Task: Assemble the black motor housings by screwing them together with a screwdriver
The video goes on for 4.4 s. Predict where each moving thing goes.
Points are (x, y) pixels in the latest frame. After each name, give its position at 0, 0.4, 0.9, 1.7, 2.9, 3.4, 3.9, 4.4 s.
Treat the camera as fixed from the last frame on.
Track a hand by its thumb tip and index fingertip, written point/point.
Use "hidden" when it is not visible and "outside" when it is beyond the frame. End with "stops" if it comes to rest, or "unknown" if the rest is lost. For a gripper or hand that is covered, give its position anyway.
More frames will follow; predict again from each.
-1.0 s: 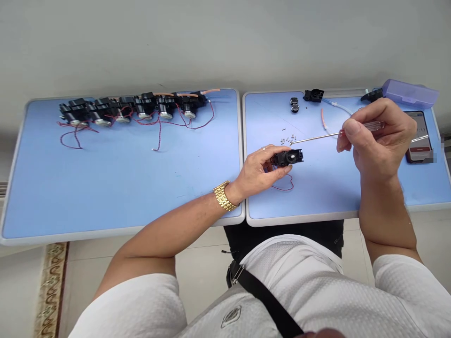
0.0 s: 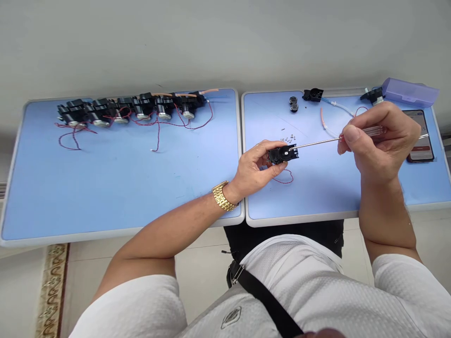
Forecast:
screwdriver with clear and red handle: (340, 139) (329, 142) (326, 142) (324, 143) (322, 143) (322, 144) (323, 143) (320, 137)
left hand: (288, 166)/(288, 147) (288, 168)/(291, 152) stops
right hand: (344, 128)/(348, 139) (330, 133)/(335, 143) (325, 134)/(331, 144) (322, 135)/(329, 145) (321, 136)/(327, 145) (321, 136)/(328, 146) (324, 135)/(330, 145) (323, 142)/(327, 128)

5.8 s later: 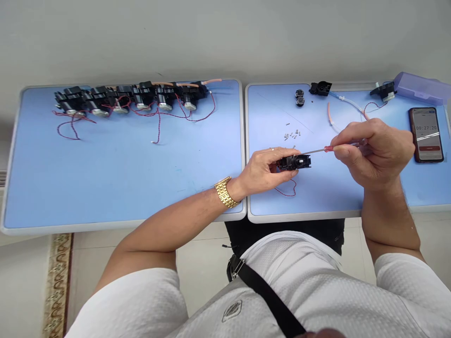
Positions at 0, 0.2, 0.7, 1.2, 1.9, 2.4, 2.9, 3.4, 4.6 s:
right hand: (336, 145)/(330, 150) (329, 147)/(329, 154) (337, 150)/(327, 158) (326, 149)/(332, 152) stops

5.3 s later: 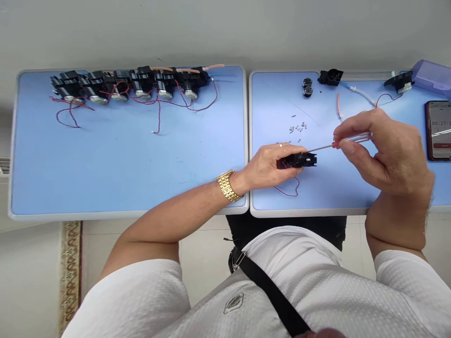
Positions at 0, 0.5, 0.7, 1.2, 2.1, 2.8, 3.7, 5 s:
screwdriver with clear and red handle: (335, 145) (335, 145) (334, 145) (335, 144) (334, 145) (335, 144) (344, 139) (327, 125)
right hand: (340, 142)/(332, 144) (332, 144)/(345, 145) (338, 144)/(332, 145) (333, 144)/(341, 143) (335, 142)/(341, 147) (331, 143)/(349, 146) (342, 135)/(351, 143) (331, 125)/(326, 126)

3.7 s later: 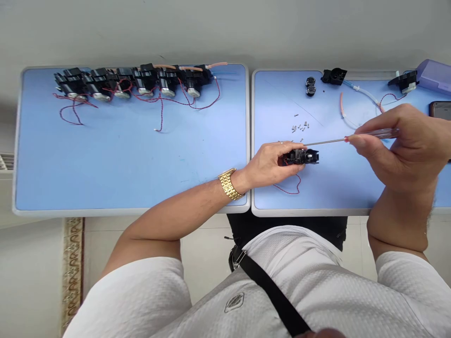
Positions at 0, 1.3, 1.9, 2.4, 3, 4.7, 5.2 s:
screwdriver with clear and red handle: (348, 139) (330, 124) (329, 124) (349, 123) (347, 131) hidden (342, 152)
left hand: (303, 168)/(309, 151) (303, 169)/(309, 156) (303, 170)/(309, 156) (301, 168)/(310, 152) (302, 170)/(315, 149) (303, 162)/(303, 144) (303, 162)/(303, 144)
right hand: (346, 135)/(355, 143) (334, 125)/(329, 126) (332, 125)/(328, 125) (352, 121)/(353, 123) (353, 126)/(352, 131) unknown

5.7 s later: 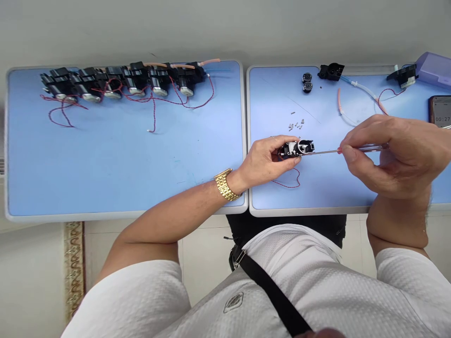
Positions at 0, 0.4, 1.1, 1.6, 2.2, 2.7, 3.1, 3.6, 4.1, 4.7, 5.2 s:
right hand: (344, 147)/(342, 154) (343, 151)/(344, 161) (346, 146)/(345, 157) (347, 145)/(345, 156) (340, 149)/(339, 161) (335, 151)/(339, 158) (341, 150)/(334, 159) (334, 150)/(341, 155) (327, 153)/(348, 152) (332, 149)/(349, 148) (330, 140)/(344, 145)

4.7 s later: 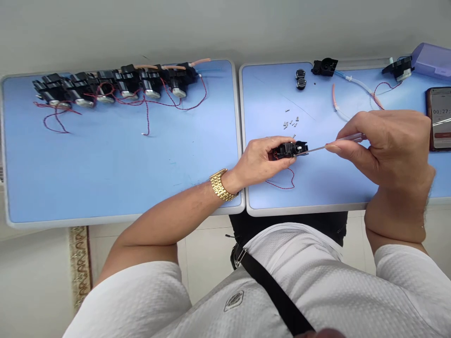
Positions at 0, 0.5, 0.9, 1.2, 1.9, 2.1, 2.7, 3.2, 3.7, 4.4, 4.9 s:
right hand: (324, 146)/(343, 145) (322, 137)/(337, 141) (331, 139)/(328, 147) (322, 138)/(339, 141) (319, 139)/(326, 138) (330, 139)/(313, 141) (336, 139)/(319, 144) (325, 144)/(324, 144) (318, 143)/(340, 146) (324, 141)/(329, 141) (321, 142)/(339, 144)

